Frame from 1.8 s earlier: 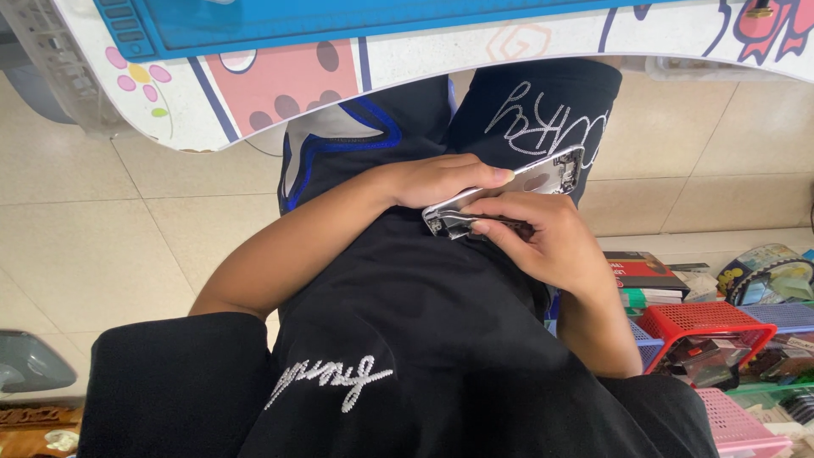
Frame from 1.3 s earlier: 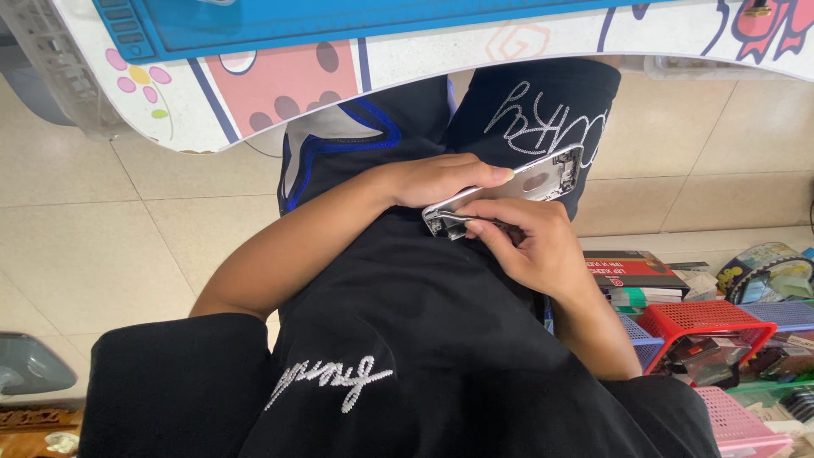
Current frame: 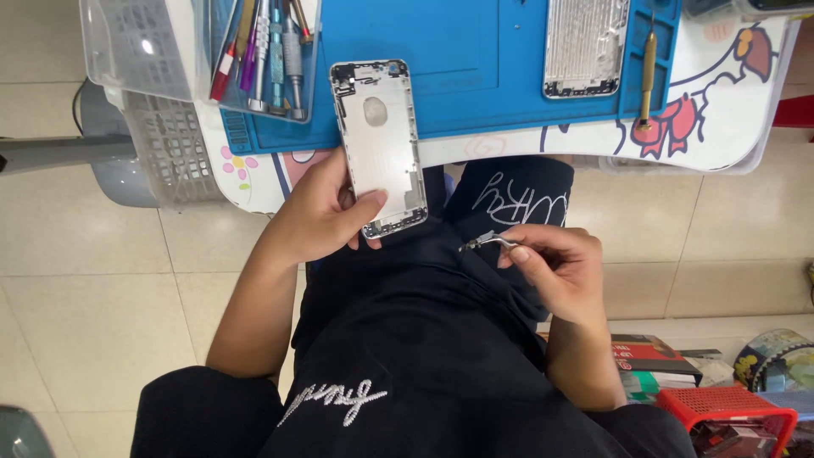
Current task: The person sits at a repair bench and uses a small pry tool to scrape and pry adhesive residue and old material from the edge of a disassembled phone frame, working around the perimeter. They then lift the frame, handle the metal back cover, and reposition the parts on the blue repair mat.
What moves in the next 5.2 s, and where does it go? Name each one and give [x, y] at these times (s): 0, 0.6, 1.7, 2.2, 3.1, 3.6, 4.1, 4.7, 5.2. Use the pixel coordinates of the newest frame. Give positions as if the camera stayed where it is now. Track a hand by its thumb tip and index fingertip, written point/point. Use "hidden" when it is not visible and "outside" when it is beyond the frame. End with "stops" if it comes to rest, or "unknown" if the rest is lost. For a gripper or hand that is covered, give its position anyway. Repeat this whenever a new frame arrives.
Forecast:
silver phone back housing with black flex cable: [378, 148] [368, 101] [359, 96] stops
shiny ribbed phone back housing: [586, 32] [586, 32] [586, 32] [586, 32] [586, 32] [586, 32] outside [552, 138] [503, 192]
metal tweezers: [501, 240] [485, 235] [605, 171] [693, 62] [678, 106] stops
small black phone flex component: [469, 246] [459, 236] [505, 242] [514, 216] [506, 211] [541, 236] [531, 253] [571, 232] [500, 282]
left hand: [389, 202]/[392, 169] [351, 135]/[315, 81] [488, 231]/[493, 213] [487, 211]/[493, 195] [503, 214]/[502, 199] [558, 130]/[568, 107] [575, 99]/[576, 88] [521, 210]/[519, 198] [443, 207]/[474, 159]
right hand: [517, 249]/[508, 235] [500, 245]/[490, 231] [607, 189]/[617, 159] [688, 88]/[708, 50] [499, 222]/[509, 196] [523, 229]/[527, 223] [514, 239]/[508, 235] [587, 225]/[568, 226] [510, 271]/[502, 271]

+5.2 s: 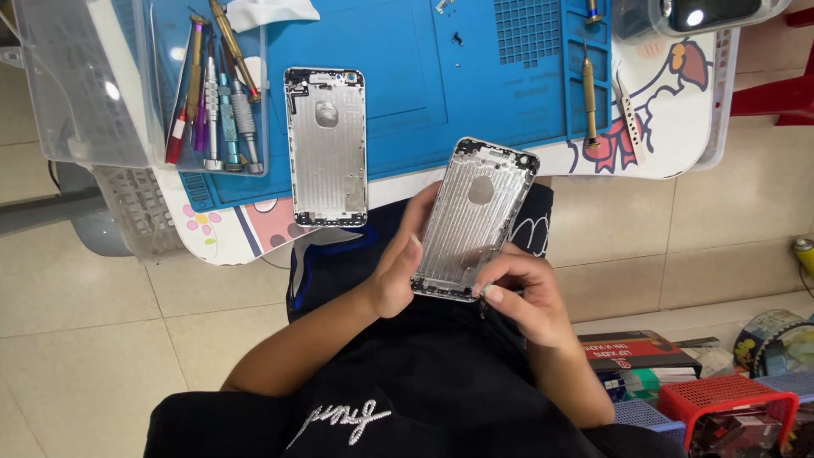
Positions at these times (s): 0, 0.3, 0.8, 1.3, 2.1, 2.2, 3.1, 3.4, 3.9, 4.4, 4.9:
shiny ribbed phone back housing: [473, 220] [459, 237] [449, 232] [462, 229] [455, 229] [455, 231] [456, 232] [457, 227] [440, 191] [406, 121] [390, 87]
small black phone flex component: [482, 303] [466, 313] [472, 301] [419, 281] hidden hidden hidden hidden hidden [435, 188] [418, 144]
left hand: [415, 242]/[444, 190] [412, 221]/[473, 230] [435, 212]/[493, 232] [447, 210]/[488, 223] [445, 207]/[488, 231] [444, 207]/[487, 230] [440, 208]/[485, 227] [436, 207]/[487, 221] [406, 206]/[463, 202] [419, 250]/[463, 229] [439, 229]/[476, 204]
right hand: [490, 292]/[483, 292] [474, 303]/[470, 303] [477, 305]/[477, 288] [428, 282]/[434, 272] [408, 276]/[406, 270] [411, 278]/[406, 272] [403, 295]/[408, 276] [405, 287]/[409, 278] [428, 266]/[417, 256] [419, 213]/[402, 192] [443, 170]/[449, 141]

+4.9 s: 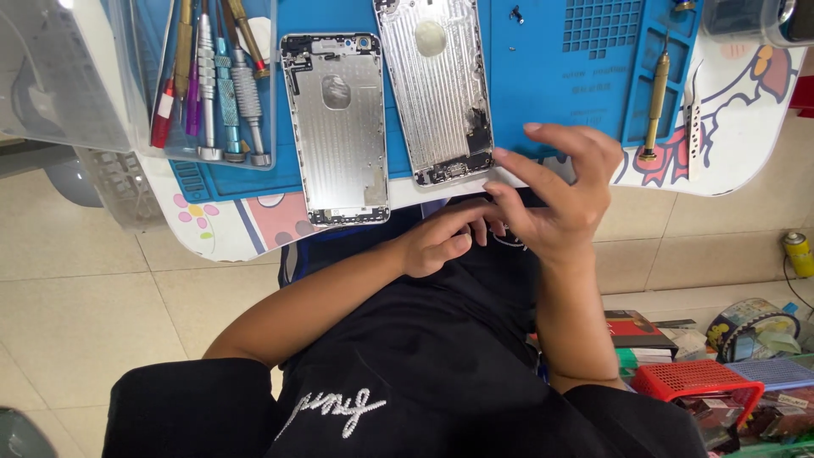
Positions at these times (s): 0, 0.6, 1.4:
right hand: [485, 184]/[500, 154] [467, 201]/[486, 165] [442, 182]/[439, 164]

